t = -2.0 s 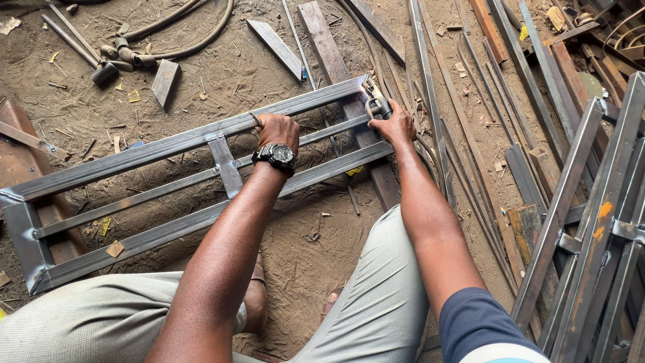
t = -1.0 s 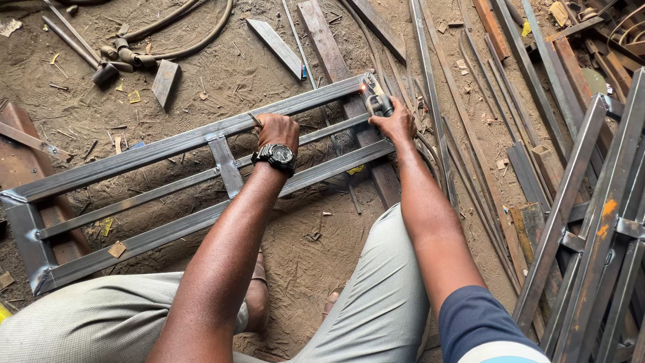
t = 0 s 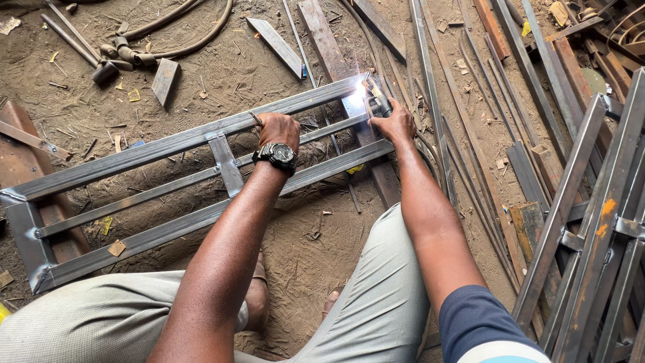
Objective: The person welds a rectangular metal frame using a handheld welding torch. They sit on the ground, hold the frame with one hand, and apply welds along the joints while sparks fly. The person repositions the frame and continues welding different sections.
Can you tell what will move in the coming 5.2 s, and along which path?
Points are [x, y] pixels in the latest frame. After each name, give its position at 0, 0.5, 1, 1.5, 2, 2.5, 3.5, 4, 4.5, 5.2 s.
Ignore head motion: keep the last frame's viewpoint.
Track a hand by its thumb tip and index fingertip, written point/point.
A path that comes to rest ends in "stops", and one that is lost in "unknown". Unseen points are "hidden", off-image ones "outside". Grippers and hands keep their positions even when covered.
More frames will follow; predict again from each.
welding electrode holder with cable: [377, 99] [441, 95] [578, 183] [479, 242] [514, 229] [520, 239] [521, 272] [618, 279] [538, 294] [429, 316]
thin welding rod: hidden hidden hidden hidden [447, 163] [438, 163] [450, 146] [520, 181] [578, 210] hidden
thin welding rod: [255, 118] [250, 125] [302, 135] [366, 147] [447, 162] [446, 160] [382, 112] [341, 117] [306, 122] hidden
left hand: [284, 135]/[272, 136] [280, 136]/[267, 142] [285, 145]/[283, 150] [364, 153]/[358, 157] [390, 173]/[384, 166] [385, 168]/[380, 163] [368, 130]/[337, 124] [302, 136]/[279, 125] [281, 153]/[268, 155] [182, 218]/[171, 199]
right hand: [368, 119]/[389, 93] [440, 82]/[441, 84] [543, 205]/[571, 171] [477, 242]/[508, 246] [490, 244]/[524, 230] [494, 250]/[507, 242] [499, 280]/[492, 245] [558, 279]/[601, 257] [524, 300]/[532, 287] [436, 290]/[456, 289]

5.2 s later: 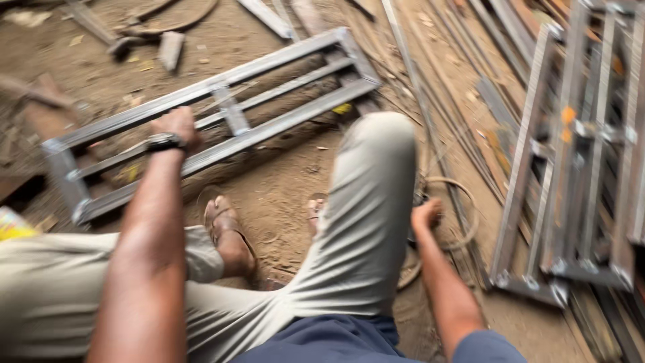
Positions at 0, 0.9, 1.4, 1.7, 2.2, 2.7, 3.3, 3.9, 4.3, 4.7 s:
rectangular steel tube frame: [230, 109] [233, 113] [240, 112] [237, 109] [238, 113] [231, 98] [233, 94] [242, 132] [236, 134] [232, 128]
welding electrode holder with cable: [418, 207] hidden hidden hidden hidden hidden hidden [390, 160] [390, 160] hidden
thin welding rod: hidden [180, 157] [198, 150] [200, 144] [136, 82] [133, 61] [129, 38] [165, 88] [164, 84] [173, 83]
left hand: [199, 137]/[188, 123] [175, 154]/[173, 152] [185, 156]/[183, 153] [181, 161]/[178, 157] [129, 121]/[128, 112] [120, 77]/[116, 75] [116, 76]/[114, 54] [169, 128]/[147, 110] [165, 128]/[145, 111] [170, 110]/[154, 99]
right hand: [425, 196]/[442, 191] [293, 129]/[284, 99] [290, 129]/[284, 118] [293, 125]/[288, 120] [281, 70]/[280, 56] [272, 70]/[259, 50] [281, 115]/[277, 92] [298, 134]/[292, 122] [293, 141]/[290, 128] [302, 93]/[305, 84]

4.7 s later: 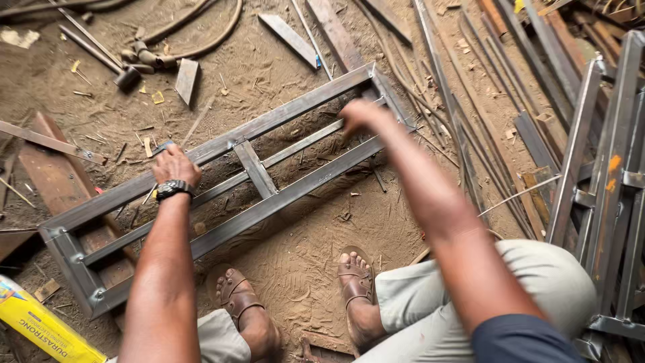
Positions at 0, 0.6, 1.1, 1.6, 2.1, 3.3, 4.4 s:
welding electrode holder with cable: hidden hidden hidden hidden [609, 135] [437, 116] [438, 128]
thin welding rod: [519, 194] [519, 194] [519, 194] [507, 173] [510, 27] [396, 71] hidden
thin welding rod: [193, 128] [208, 173] [173, 186] [169, 155] hidden hidden hidden
left hand: [191, 159]/[172, 147] [200, 182]/[187, 180] [174, 188]/[169, 193] [163, 147]/[165, 149] [238, 85]/[237, 89] [244, 103]/[238, 111] [223, 131]/[221, 134]
right hand: [343, 144]/[344, 131] [454, 222]/[461, 218] [469, 241]/[479, 233] [496, 242]/[510, 229] [601, 110]/[598, 84] [416, 138]/[447, 125] [416, 143]/[445, 133]

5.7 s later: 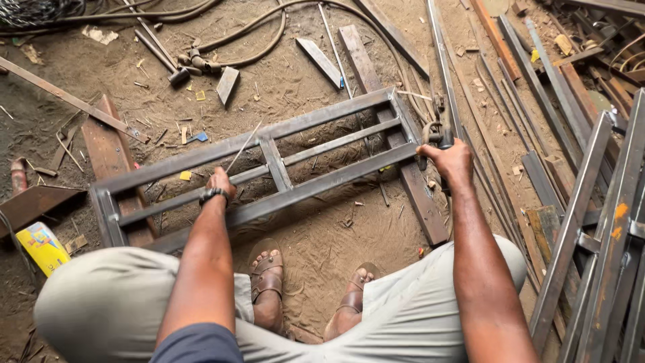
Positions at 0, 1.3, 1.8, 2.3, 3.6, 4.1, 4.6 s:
welding electrode holder with cable: [439, 129] [433, 120] [439, 122] [445, 124] hidden [398, 110] [173, 176]
thin welding rod: [413, 95] hidden hidden [415, 95] [396, 99] [351, 67] hidden
thin welding rod: [242, 151] hidden hidden [359, 167] [173, 112] [189, 54] hidden
left hand: [234, 187]/[220, 173] [306, 177]/[287, 158] [313, 128]/[302, 115] [338, 167]/[334, 164] [174, 141]/[163, 135] [167, 83]/[156, 76] unknown

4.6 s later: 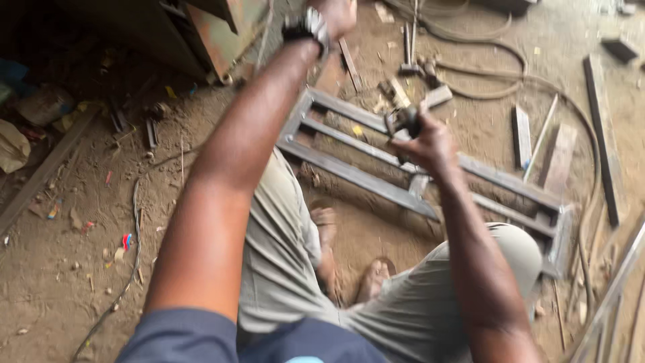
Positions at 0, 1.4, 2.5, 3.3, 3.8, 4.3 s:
welding electrode holder with cable: [403, 114] [398, 88] [404, 83] [375, 96] stops
thin welding rod: hidden [367, 72] [374, 63] [346, 69] [348, 72] hidden
thin welding rod: hidden outside [303, 5] [307, 1] [299, 5] [306, 7]
right hand: [391, 141]/[413, 109] [386, 115]/[420, 79] [390, 108]/[410, 95] [362, 119]/[388, 88] [368, 122]/[402, 87] [365, 123]/[397, 85]

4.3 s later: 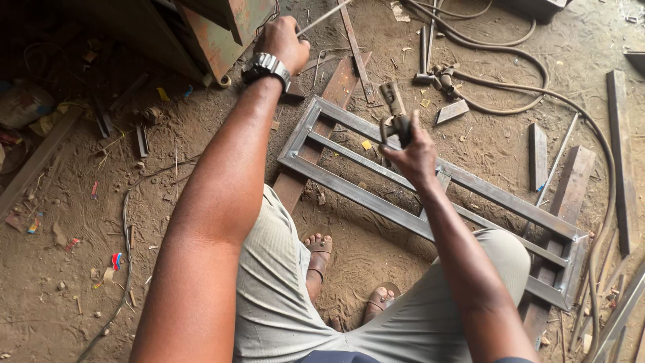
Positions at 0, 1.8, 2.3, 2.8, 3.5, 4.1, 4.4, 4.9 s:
welding electrode holder with cable: [397, 118] [409, 148] [426, 133] [407, 141] [383, 148] [482, 140] outside outside
thin welding rod: hidden [365, 114] [390, 97] [370, 105] [344, 115] [509, 144] [616, 163] outside
thin welding rod: [322, 18] [322, 132] [389, 191] [381, 186] [397, 183] [412, 181] [492, 207] [549, 213]
left hand: [304, 42]/[296, 37] [319, 159]/[311, 156] [357, 192]/[361, 186] [358, 201]/[367, 183] [365, 186]/[366, 181] [403, 193]/[388, 187] [465, 215]/[453, 211] [524, 193]/[520, 196]
right hand: [381, 150]/[419, 110] [397, 173]/[416, 148] [411, 160]/[423, 140] [390, 173]/[427, 135] [378, 185]/[405, 140] [454, 177]/[507, 140] [622, 278]/outside outside

